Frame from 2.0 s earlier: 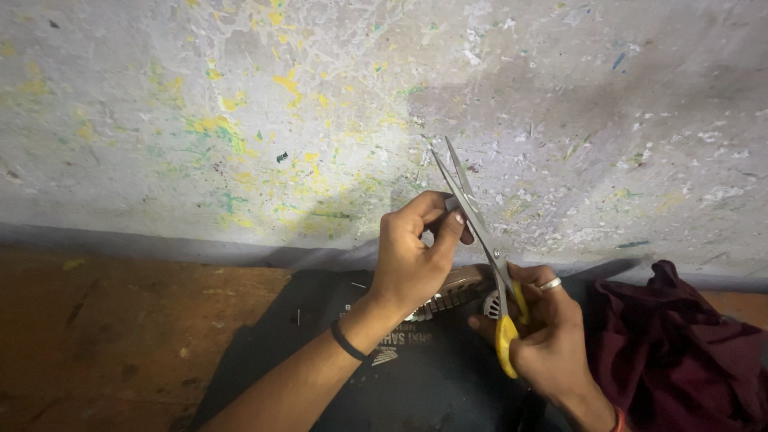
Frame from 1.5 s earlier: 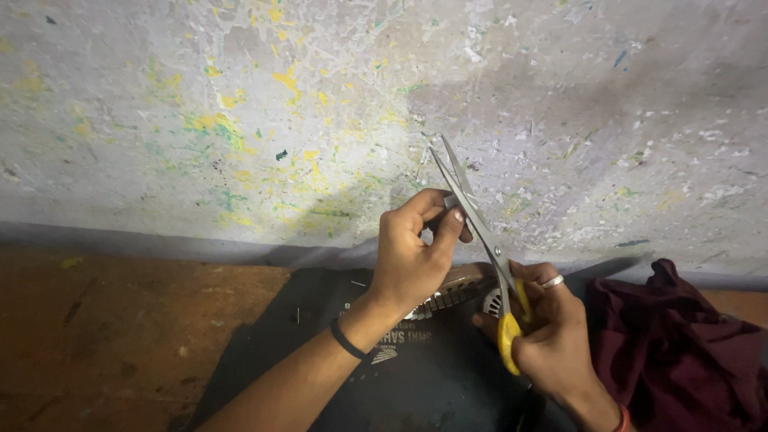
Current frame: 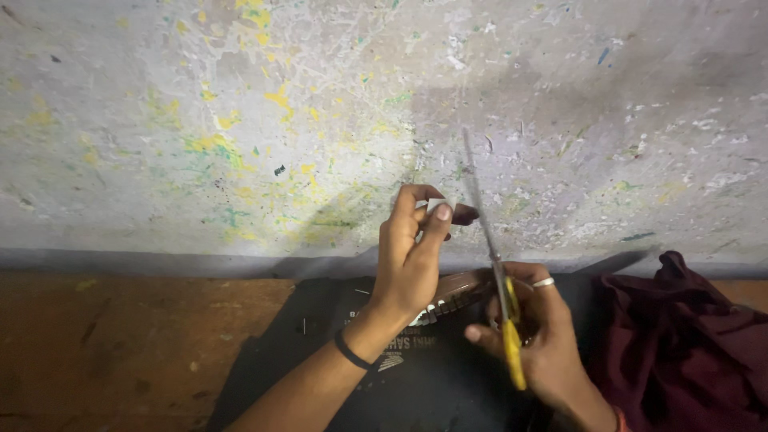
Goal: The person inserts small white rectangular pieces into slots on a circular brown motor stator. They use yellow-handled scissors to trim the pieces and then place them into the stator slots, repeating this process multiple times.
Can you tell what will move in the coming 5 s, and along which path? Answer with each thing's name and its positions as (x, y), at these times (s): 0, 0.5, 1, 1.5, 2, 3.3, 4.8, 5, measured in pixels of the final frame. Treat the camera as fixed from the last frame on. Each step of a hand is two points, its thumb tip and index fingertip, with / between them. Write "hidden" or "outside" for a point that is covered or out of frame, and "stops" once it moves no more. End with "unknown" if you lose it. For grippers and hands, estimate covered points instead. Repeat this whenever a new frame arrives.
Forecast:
small white paper piece: (440, 208) (444, 209) (453, 216) (441, 196) (456, 206) (459, 207) (448, 202) (448, 202)
left hand: (448, 204)/(449, 199) (452, 212)/(451, 205) (460, 217)/(460, 208) (437, 201)/(436, 200) (449, 215)/(459, 207) stops
right hand: (467, 332)/(495, 278) (467, 326)/(501, 277) (474, 323)/(499, 273) (469, 326)/(495, 275) (465, 326)/(496, 273) (464, 323)/(498, 275) (483, 324)/(498, 279) (483, 325)/(498, 280)

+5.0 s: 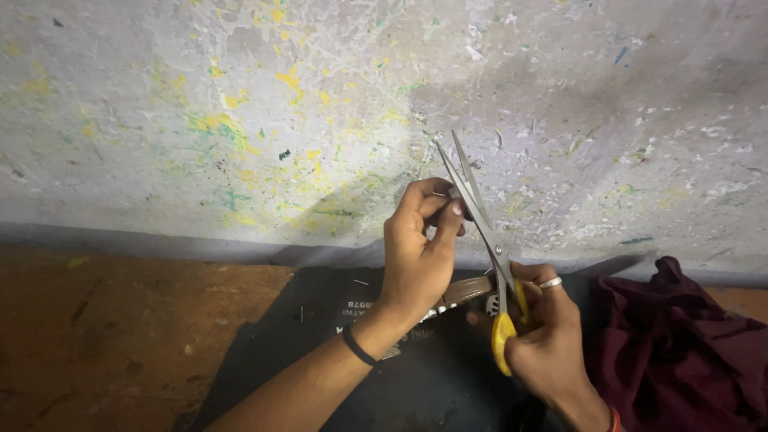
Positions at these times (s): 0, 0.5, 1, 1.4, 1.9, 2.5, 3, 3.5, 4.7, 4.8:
yellow-handled scissors: (498, 251) (498, 250) (506, 249) (541, 231) (545, 234) (541, 236) (515, 238) (498, 245) stops
small white paper piece: (458, 194) (458, 194) (460, 194) (469, 194) (476, 197) (488, 211) (461, 197) (452, 194) hidden hidden
brown circular motor stator: (455, 295) (456, 295) (460, 293) (457, 305) (462, 297) (471, 292) (456, 288) stops
left hand: (463, 205)/(459, 192) (463, 203)/(458, 191) (461, 203)/(455, 186) (469, 206)/(465, 174) (470, 205)/(472, 183) (480, 214)/(493, 193) (461, 198)/(463, 178) (451, 201)/(455, 181) (460, 206)/(441, 198) (459, 207)/(442, 198)
right hand: (485, 320)/(503, 276) (488, 319)/(503, 272) (480, 314)/(509, 268) (496, 295)/(531, 260) (491, 291)/(532, 260) (486, 291)/(530, 263) (478, 306)/(509, 251) (489, 318)/(500, 261) (481, 313)/(506, 258) (477, 314)/(506, 260)

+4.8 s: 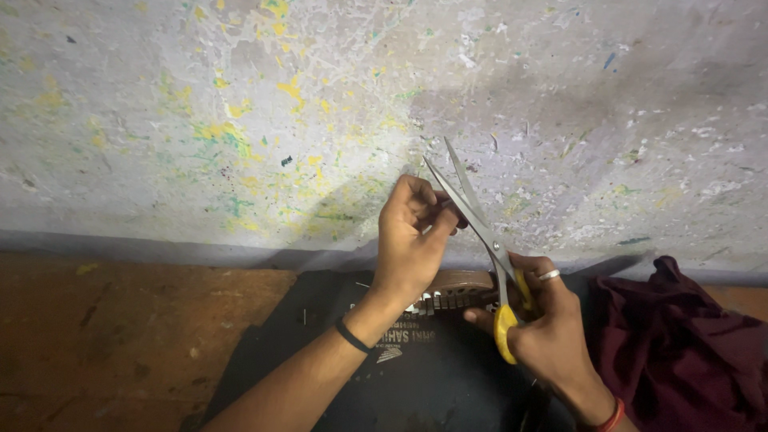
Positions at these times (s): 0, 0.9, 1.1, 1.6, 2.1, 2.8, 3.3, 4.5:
yellow-handled scissors: (496, 247) (496, 247) (496, 247) (497, 246) (520, 244) (452, 409) (451, 400) (451, 400)
small white paper piece: hidden hidden hidden hidden (451, 203) (449, 199) (496, 241) (501, 239)
brown circular motor stator: (451, 290) (452, 290) (452, 290) (452, 291) (452, 292) (452, 290) (463, 297) (472, 282)
left hand: (454, 210)/(437, 201) (454, 211)/(434, 204) (454, 210)/(435, 204) (454, 209)/(436, 203) (455, 207)/(438, 199) (444, 202)/(438, 184) (488, 238)/(488, 220) (494, 291)/(479, 265)
right hand: (474, 314)/(501, 261) (487, 317)/(500, 264) (486, 316)/(503, 263) (482, 314)/(504, 263) (497, 311)/(522, 262) (525, 419)/(498, 395) (518, 281)/(532, 255) (503, 248)/(496, 243)

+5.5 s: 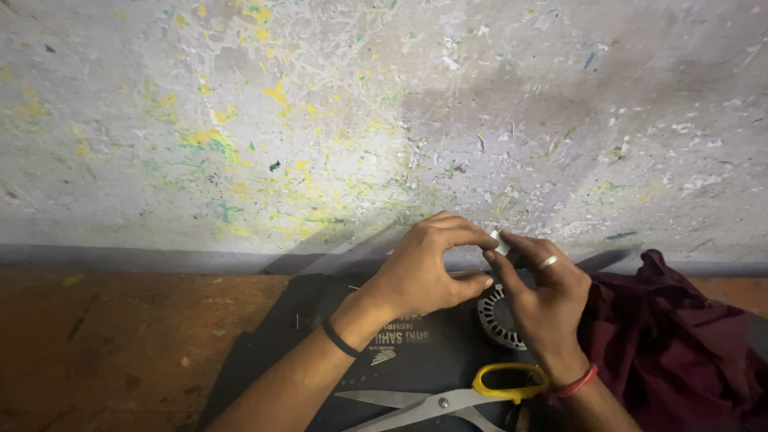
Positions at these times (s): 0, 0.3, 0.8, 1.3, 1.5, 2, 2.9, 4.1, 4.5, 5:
small white paper piece: (499, 242) (496, 244) (491, 246) (467, 284) (450, 310) (449, 309) (440, 308) hidden hidden (436, 310)
brown circular motor stator: (460, 276) (461, 277) (460, 276) (433, 282) (427, 276) stops
left hand: (483, 280)/(489, 246) (486, 283)/(489, 246) (490, 281)/(489, 230) (461, 249)/(455, 211) (449, 235)/(446, 210) stops
right hand: (492, 256)/(504, 232) (496, 255)/(503, 236) (500, 255)/(503, 242) (473, 295)/(476, 282) (460, 319)/(458, 308) (456, 320)/(451, 314) (447, 324)/(445, 310) (438, 313)/(450, 309) (439, 315)/(447, 308) (439, 322)/(445, 303)

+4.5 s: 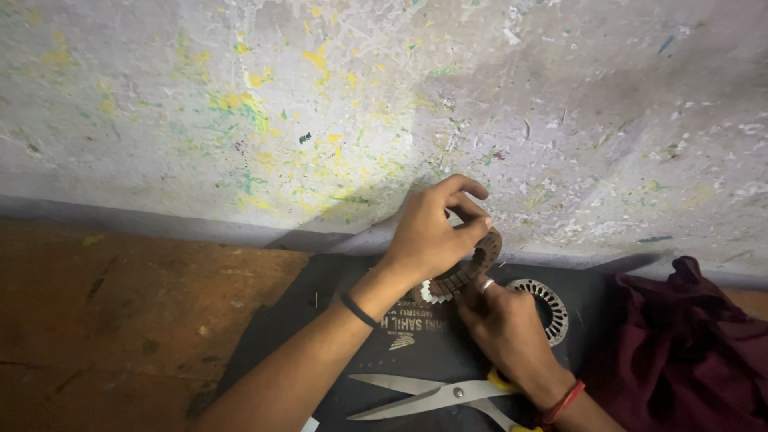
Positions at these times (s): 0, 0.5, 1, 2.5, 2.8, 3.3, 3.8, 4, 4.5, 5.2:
brown circular motor stator: (460, 263) (458, 264) (456, 263) (456, 262) (456, 262) (456, 263) (454, 262) (451, 265) (434, 282) (412, 282)
left hand: (485, 223)/(483, 201) (484, 218)/(482, 195) (482, 219)/(480, 197) (484, 228)/(483, 197) (487, 232)/(489, 200) (488, 234)/(490, 202) (485, 234)/(489, 203) (475, 230)/(486, 201) (476, 215)/(471, 198) (456, 268)/(488, 170)
right hand: (462, 304)/(471, 297) (462, 311)/(469, 292) (461, 307)/(463, 293) (460, 305)/(465, 297) (459, 306)/(465, 297) (459, 305)/(467, 299) (502, 285)/(512, 262) (494, 290)/(502, 261) (458, 331)/(466, 297) (438, 323)/(431, 305)

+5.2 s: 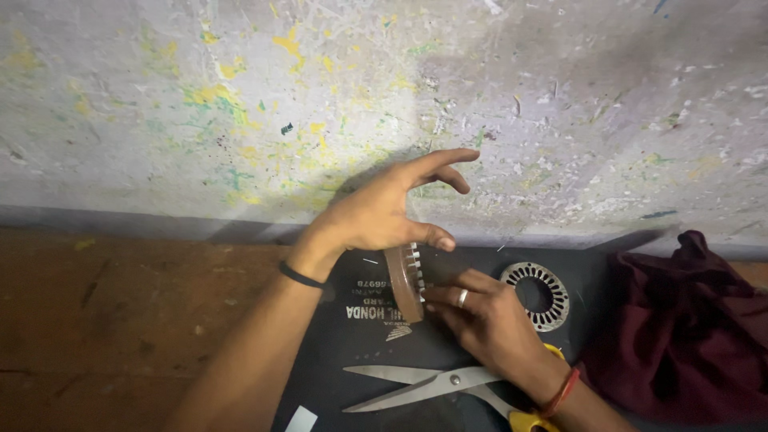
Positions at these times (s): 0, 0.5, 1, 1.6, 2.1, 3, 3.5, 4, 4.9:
brown circular motor stator: (406, 272) (406, 274) (407, 274) (406, 274) (409, 277) (447, 268) stops
left hand: (450, 256)/(479, 153) (454, 253)/(476, 150) (456, 254)/(477, 150) (456, 252)/(476, 150) (455, 244)/(469, 165) (447, 203)/(457, 184) stops
right hand: (436, 313)/(427, 296) (437, 311)/(423, 297) (439, 311)/(432, 294) (438, 318)/(423, 301) (442, 313)/(438, 300) (436, 306)/(454, 265) (437, 305)/(447, 282) stops

